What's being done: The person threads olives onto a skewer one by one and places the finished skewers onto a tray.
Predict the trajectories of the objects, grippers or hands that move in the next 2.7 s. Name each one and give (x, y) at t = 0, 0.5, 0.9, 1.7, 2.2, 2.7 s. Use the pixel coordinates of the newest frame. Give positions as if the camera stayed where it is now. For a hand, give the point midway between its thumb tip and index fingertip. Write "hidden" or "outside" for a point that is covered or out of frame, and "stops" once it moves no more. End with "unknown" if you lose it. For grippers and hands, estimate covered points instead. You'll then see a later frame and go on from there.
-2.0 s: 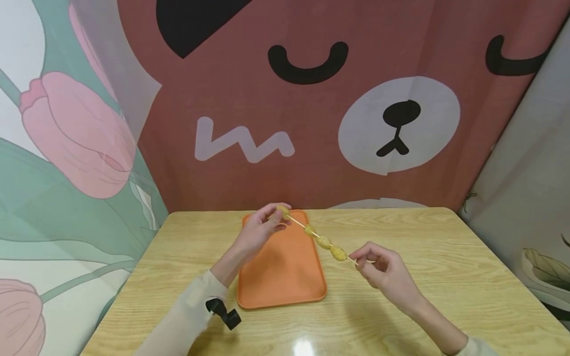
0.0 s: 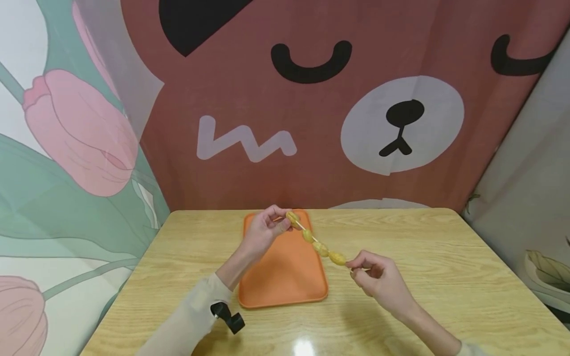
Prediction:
wooden skewer of green olives: (316, 244) (316, 238) (317, 237) (312, 233) (308, 235) (298, 232)
left hand: (293, 220) (292, 212) (292, 211) (285, 206) (287, 210) (282, 201)
right hand: (353, 272) (351, 266) (353, 265) (350, 265) (344, 268) (323, 274)

